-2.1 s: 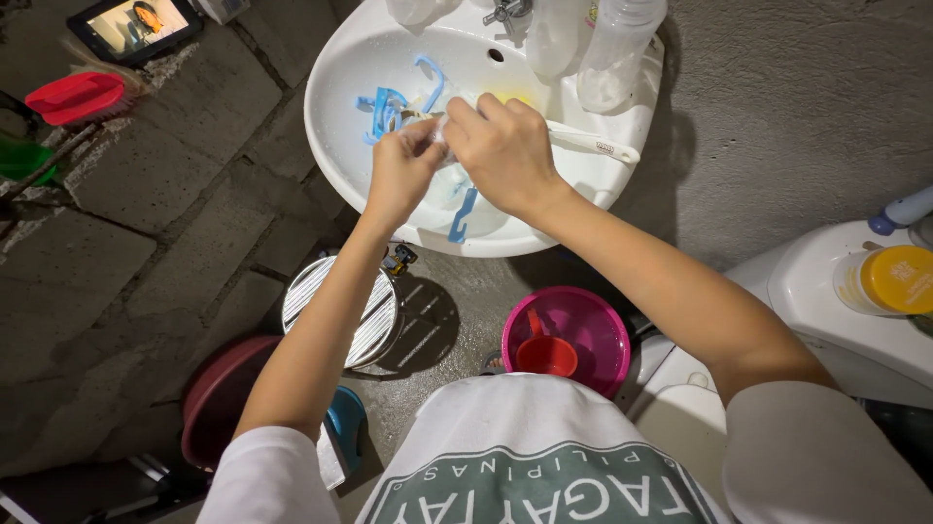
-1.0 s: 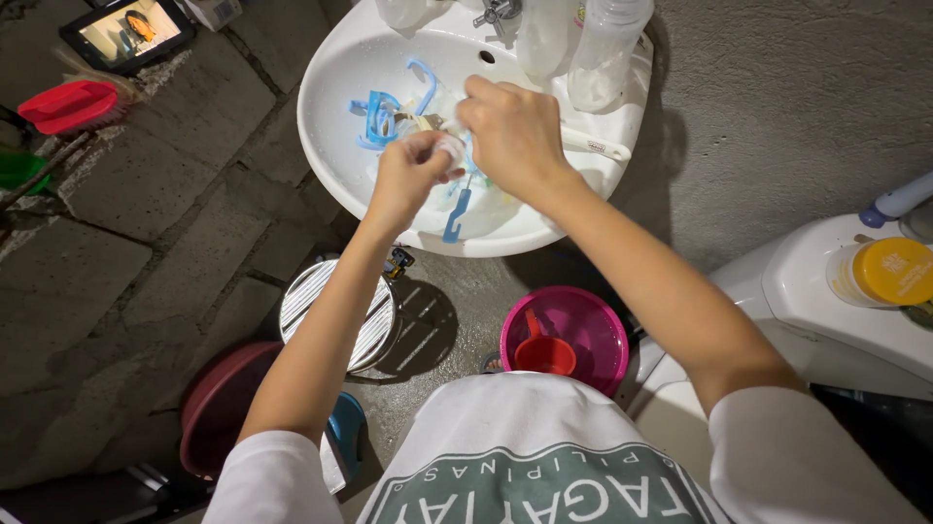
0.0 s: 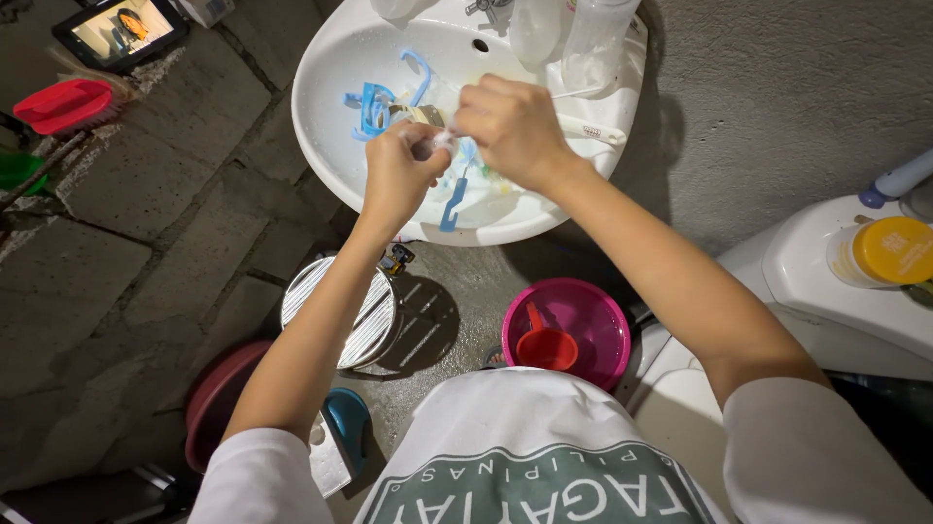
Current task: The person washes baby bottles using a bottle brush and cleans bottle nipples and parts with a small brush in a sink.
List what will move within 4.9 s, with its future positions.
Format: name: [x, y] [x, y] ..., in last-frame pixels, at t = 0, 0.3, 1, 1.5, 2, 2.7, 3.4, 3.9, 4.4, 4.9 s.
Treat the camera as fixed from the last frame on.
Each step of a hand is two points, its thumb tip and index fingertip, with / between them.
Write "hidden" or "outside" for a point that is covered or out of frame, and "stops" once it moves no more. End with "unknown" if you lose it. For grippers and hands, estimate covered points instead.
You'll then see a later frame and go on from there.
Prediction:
clear bottle nipple with weighted straw: [436, 143] [432, 132] [435, 125] [433, 123] [427, 120] [425, 125] [416, 125] [411, 118] [421, 123] [432, 129]
left hand: [448, 147]/[443, 140] [438, 130]/[435, 124] [436, 123]/[433, 113] [432, 124]/[429, 118] [425, 117]/[426, 113] [426, 126]/[418, 113] [411, 120]/[424, 117] [407, 113]/[407, 109] [418, 122]/[432, 110] [442, 128]/[436, 107]
right hand: [475, 123]/[463, 129] [474, 139]/[474, 141] [473, 122]/[459, 118] [468, 128]/[449, 114] [474, 135]/[449, 114] [470, 138]/[444, 118] [444, 144]/[430, 120] [463, 133]/[436, 114] [466, 132]/[433, 108] [460, 146]/[440, 131]

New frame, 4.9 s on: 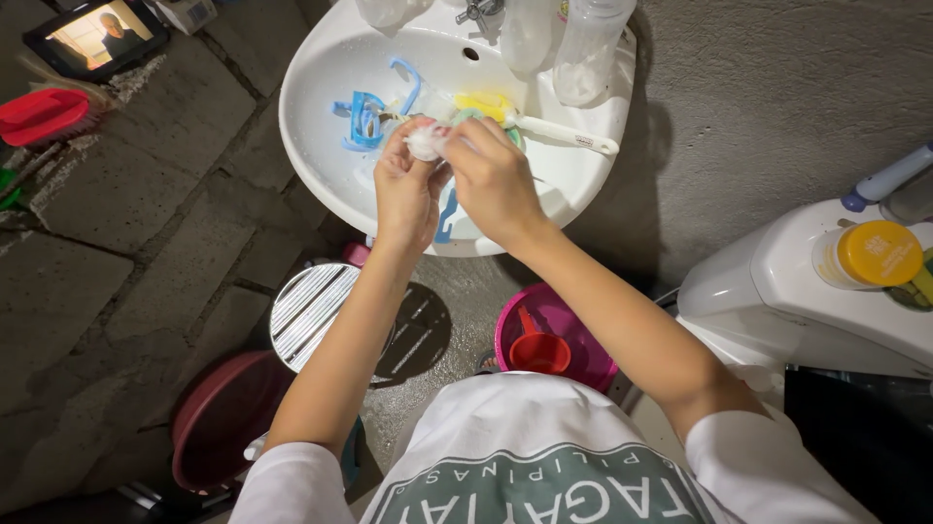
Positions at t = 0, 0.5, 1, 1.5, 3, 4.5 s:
clear bottle nipple with weighted straw: [424, 143] [415, 148] [419, 153] [417, 149] [413, 142] [403, 133]
left hand: [435, 141]/[428, 121] [425, 149]/[419, 128] [430, 152]/[425, 132] [422, 150]/[415, 139] [401, 141]/[416, 129] [399, 133]/[408, 125]
right hand: [454, 160]/[434, 146] [464, 161]/[441, 147] [461, 160]/[444, 154] [466, 170]/[443, 152] [434, 153]/[431, 154] [436, 141]/[432, 124]

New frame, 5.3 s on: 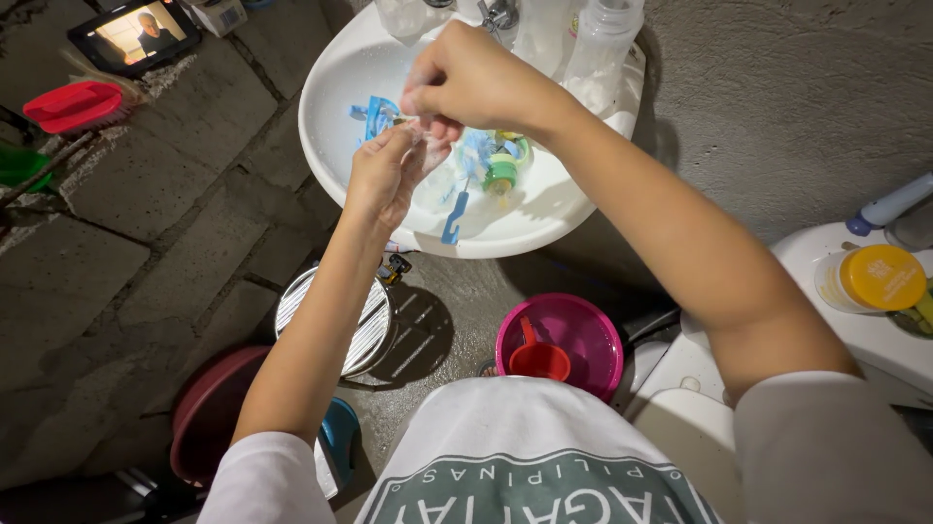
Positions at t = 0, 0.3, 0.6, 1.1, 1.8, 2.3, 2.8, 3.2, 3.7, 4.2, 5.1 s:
clear bottle nipple with weighted straw: [427, 135] [435, 119] [424, 153] [421, 166] [421, 154] [424, 151] [407, 157] [415, 156] [421, 160] [420, 154] [438, 139]
thin white nipple brush: [414, 116] hidden hidden hidden hidden [439, 82] [492, 90] [487, 84] [490, 93] [467, 101] [457, 106]
left hand: [412, 126]/[427, 126] [419, 121]/[430, 116] [390, 91]/[407, 113] [380, 60]/[398, 72] [408, 78]/[432, 105] [427, 112]/[445, 112] [411, 149]/[415, 132] [416, 153]/[422, 134] [423, 160]/[428, 141] [423, 153]/[427, 134] [440, 146]/[432, 121]
right hand: [412, 102]/[413, 107] [434, 125]/[437, 108] [438, 182]/[439, 177] [445, 231]/[432, 218] [437, 83]/[436, 70] [440, 54]/[435, 54] [483, 122]/[446, 114] [459, 127]/[455, 124] [469, 131]/[465, 131] [454, 119]/[454, 115] [439, 127]/[438, 119]

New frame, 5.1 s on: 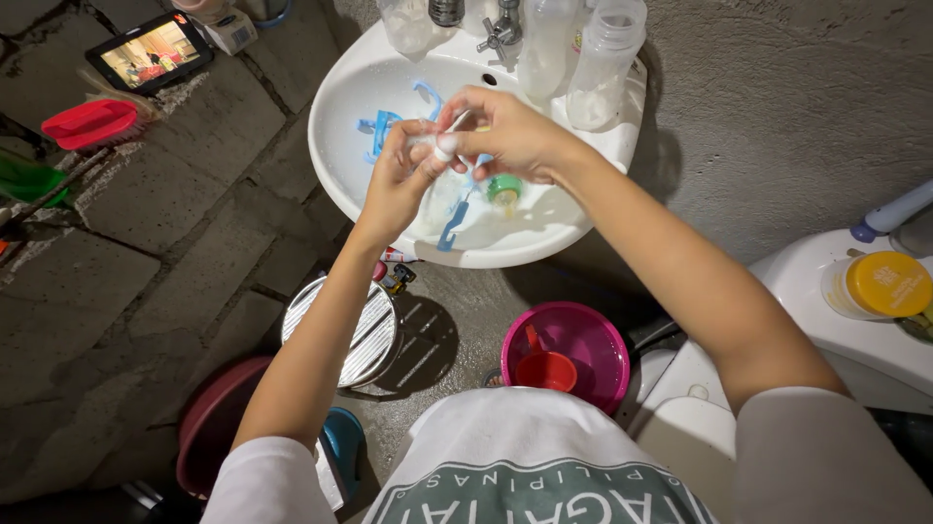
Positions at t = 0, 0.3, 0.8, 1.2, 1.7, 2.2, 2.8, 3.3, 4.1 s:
clear bottle nipple with weighted straw: [442, 151] [445, 146] [415, 167] [414, 169] [425, 177] [434, 131] [443, 154] [441, 162] [395, 172]
thin white nipple brush: [461, 119] hidden hidden hidden [461, 114] [446, 97] [507, 34] [503, 57] [500, 160]
left hand: [444, 158]/[436, 134] [453, 154]/[436, 136] [403, 117]/[425, 125] [363, 92]/[384, 107] [392, 103]/[433, 99] [413, 111]/[449, 113] [442, 147]/[449, 128] [448, 151]/[451, 161] [390, 136]/[386, 116]
right hand: [443, 140]/[442, 133] [454, 136]/[438, 145] [432, 204]/[420, 192] [445, 233]/[429, 218] [460, 119]/[452, 109] [447, 102]/[449, 99] [519, 19]/[510, 26] [472, 91]/[485, 92] [499, 171]/[492, 177]

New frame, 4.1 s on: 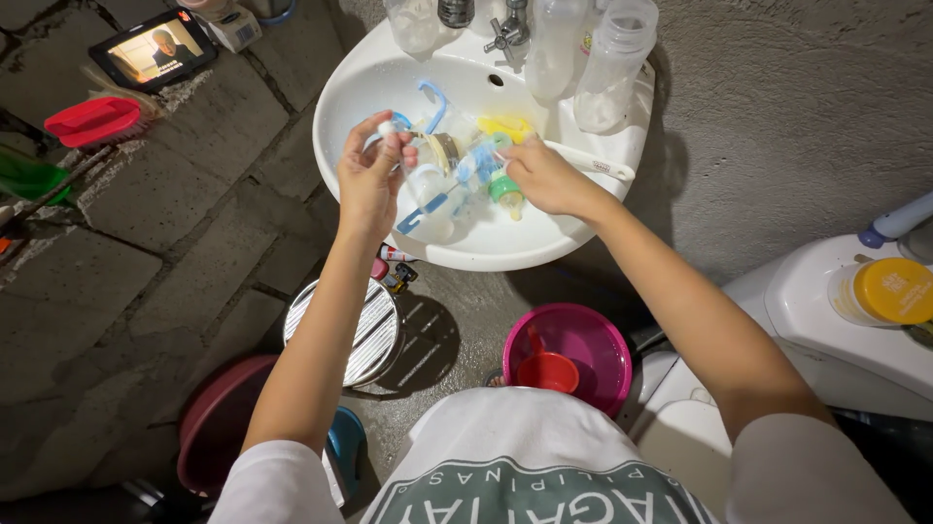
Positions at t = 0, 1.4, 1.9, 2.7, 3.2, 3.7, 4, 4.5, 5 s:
clear bottle nipple with weighted straw: [399, 167] [435, 167] [448, 168] [459, 185] [460, 188] [449, 189] [450, 201] [458, 197] [435, 201]
thin white nipple brush: [504, 157] [487, 144] [477, 140] [474, 149] [476, 145] [491, 145] [477, 145] [471, 138] [478, 127]
left hand: [394, 132]/[391, 111] [411, 136]/[427, 122] [422, 134]/[436, 123] [427, 138]/[448, 127] [446, 164]/[454, 127] [423, 149]/[446, 131] [438, 142]/[434, 125] [449, 143]/[444, 120] [438, 129]/[439, 115]
right hand: [503, 169]/[496, 175] [497, 149]/[492, 142] [485, 147]/[477, 140] [482, 156]/[473, 148] [484, 150]/[477, 142] [497, 146]/[490, 135] [482, 148]/[478, 139] [474, 147]/[465, 137] [491, 129]/[481, 122]

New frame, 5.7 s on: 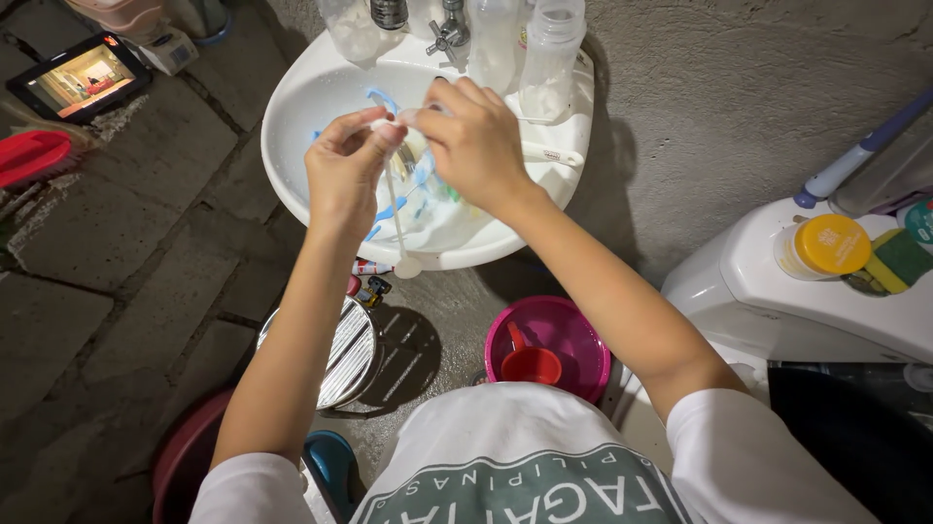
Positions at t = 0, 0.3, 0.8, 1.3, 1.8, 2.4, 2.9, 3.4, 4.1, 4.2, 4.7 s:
clear bottle nipple with weighted straw: [394, 201] [389, 182] [394, 186] [377, 190] [385, 188] [378, 186] [387, 193] [396, 168] [405, 181] [403, 174] [405, 196]
thin white nipple brush: [413, 118] [445, 107] [397, 128] [390, 134] [401, 138] [413, 126] [437, 103] [416, 98] [486, 91] [458, 101] [478, 83]
left hand: [391, 131]/[384, 113] [372, 129]/[384, 115] [374, 134]/[384, 118] [346, 139]/[356, 124] [360, 138]/[370, 116] [368, 153]/[369, 117] [389, 167]/[383, 131] [393, 156]/[393, 125] [415, 173]/[413, 155] [406, 159]/[401, 136] [407, 179]/[417, 193]
right hand: [423, 131]/[406, 124] [448, 116]/[436, 104] [414, 130]/[394, 122] [402, 134]/[383, 130] [410, 131]/[399, 126] [422, 119]/[407, 120] [392, 156]/[399, 154] [422, 120]/[401, 133] [496, 86]/[496, 82] [456, 109]/[453, 97] [475, 90]/[470, 83]

